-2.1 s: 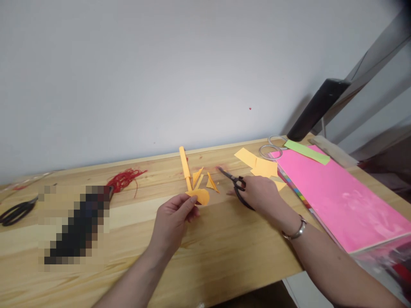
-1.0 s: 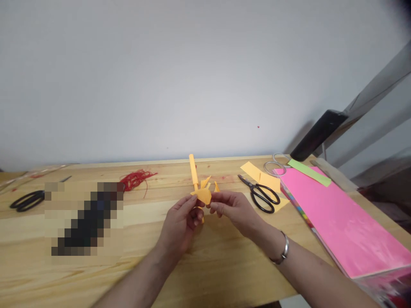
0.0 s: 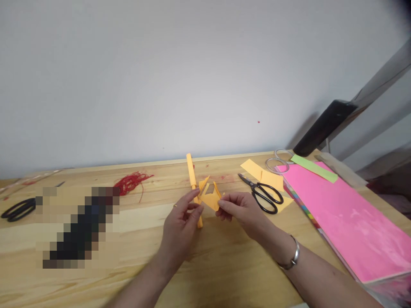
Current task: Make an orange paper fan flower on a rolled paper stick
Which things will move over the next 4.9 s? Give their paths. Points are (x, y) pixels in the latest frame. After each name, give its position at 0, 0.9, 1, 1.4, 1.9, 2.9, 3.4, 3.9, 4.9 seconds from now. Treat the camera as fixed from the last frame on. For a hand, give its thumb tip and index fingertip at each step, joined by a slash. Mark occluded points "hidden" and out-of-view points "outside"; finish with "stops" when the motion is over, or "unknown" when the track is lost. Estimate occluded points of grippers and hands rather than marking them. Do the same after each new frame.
orange paper heart: (211, 201) (216, 209) (215, 208) (214, 207) (214, 207) stops
left hand: (203, 208)/(200, 192) (213, 216)/(214, 207) (213, 216)/(214, 206) (215, 216)/(213, 206) (215, 217)/(212, 205) (214, 214)/(210, 203) stops
right hand: (217, 203)/(218, 213) (218, 202)/(222, 214) (218, 200)/(221, 214) (212, 212)/(215, 211) (214, 206)/(217, 212) (215, 209)/(217, 214) (215, 208)/(217, 213) (216, 206)/(218, 216) (218, 205)/(219, 215)

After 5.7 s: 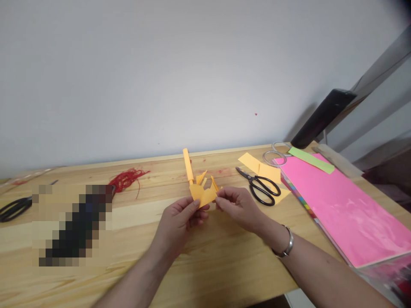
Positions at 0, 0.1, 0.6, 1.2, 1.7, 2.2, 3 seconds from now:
orange paper heart: (203, 195) (202, 195) (202, 195) (206, 200) (207, 200) (209, 200) (223, 183)
left hand: (202, 200)/(205, 200) (203, 202)/(205, 202) (204, 203)/(205, 205) (211, 208)/(211, 210) (212, 209)/(212, 217) (214, 212)/(214, 222) (198, 197)/(197, 197)
right hand: (218, 200)/(219, 209) (219, 199)/(222, 208) (217, 195)/(220, 207) (210, 205)/(210, 208) (211, 202)/(215, 207) (209, 205)/(214, 214) (228, 185)/(229, 183)

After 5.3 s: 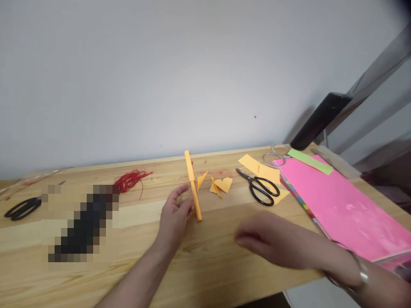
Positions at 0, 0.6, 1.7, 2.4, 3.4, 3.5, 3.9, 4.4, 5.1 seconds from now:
orange paper fan flower on a rolled stick: (193, 186) (191, 194) (189, 220) (181, 216) (186, 209) (187, 209) (188, 193) (191, 190) (193, 187)
left hand: (194, 198)/(189, 186) (183, 189)/(182, 183) (186, 188)/(191, 187) (179, 188)/(187, 186) (185, 192)/(193, 196) (185, 192)/(193, 197) (189, 192)/(195, 197) (192, 193)/(198, 200) (194, 195)/(201, 194)

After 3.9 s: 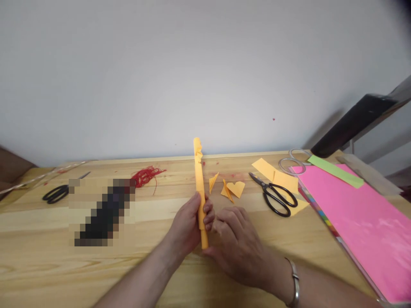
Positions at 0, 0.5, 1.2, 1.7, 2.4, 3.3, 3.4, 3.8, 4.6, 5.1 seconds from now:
orange paper fan flower on a rolled stick: (201, 195) (204, 192) (206, 189) (224, 194) (229, 196) (211, 221) (212, 222) (219, 227) (223, 227) (224, 228)
left hand: (201, 193)/(208, 199) (205, 194)/(210, 202) (207, 197)/(213, 197) (231, 219)/(231, 210) (237, 232)/(239, 229) (207, 194)/(212, 194) (208, 196)/(213, 195) (215, 201)/(219, 198) (221, 209)/(223, 205) (221, 211)/(223, 206)
right hand: (207, 247)/(210, 231) (211, 235)/(212, 230) (211, 237)/(214, 221) (222, 200)/(219, 200) (224, 197)/(226, 200) (215, 214)/(216, 222) (218, 205)/(217, 213) (219, 209)/(218, 197) (220, 210)/(221, 192) (220, 211)/(220, 193)

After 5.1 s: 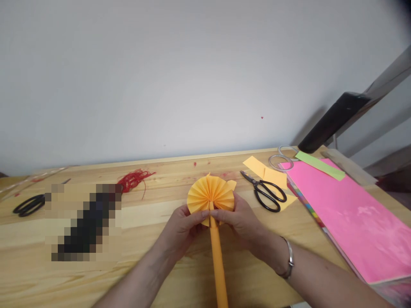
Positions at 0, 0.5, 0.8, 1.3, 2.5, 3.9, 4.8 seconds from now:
left hand: (211, 212)/(214, 206) (206, 204)/(212, 203) (209, 204)/(213, 201) (210, 208)/(213, 201) (219, 219)/(221, 212) (212, 212)/(216, 204) (210, 207)/(214, 201)
right hand: (210, 212)/(211, 194) (209, 216)/(209, 197) (215, 201)/(213, 191) (217, 199)/(218, 189) (223, 190)/(222, 182) (214, 201)/(214, 207) (214, 202)/(212, 208)

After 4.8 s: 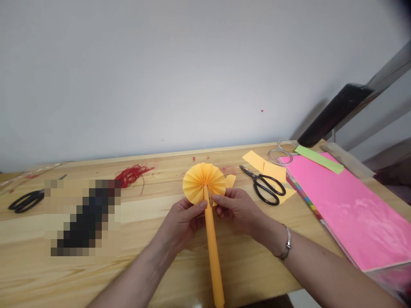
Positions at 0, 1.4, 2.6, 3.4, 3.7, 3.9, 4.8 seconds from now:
orange paper fan flower on a rolled stick: (210, 221) (202, 212) (203, 212) (200, 215) (200, 216) (199, 216) (202, 213)
left hand: (209, 201)/(214, 195) (194, 192)/(196, 191) (194, 190)/(199, 191) (194, 190)/(196, 188) (192, 189)/(193, 188) stops
right hand: (213, 196)/(212, 202) (202, 232)/(207, 237) (204, 226)/(208, 233) (203, 232)/(209, 238) (205, 236)/(211, 240) (204, 237)/(211, 241) (202, 228)/(207, 235)

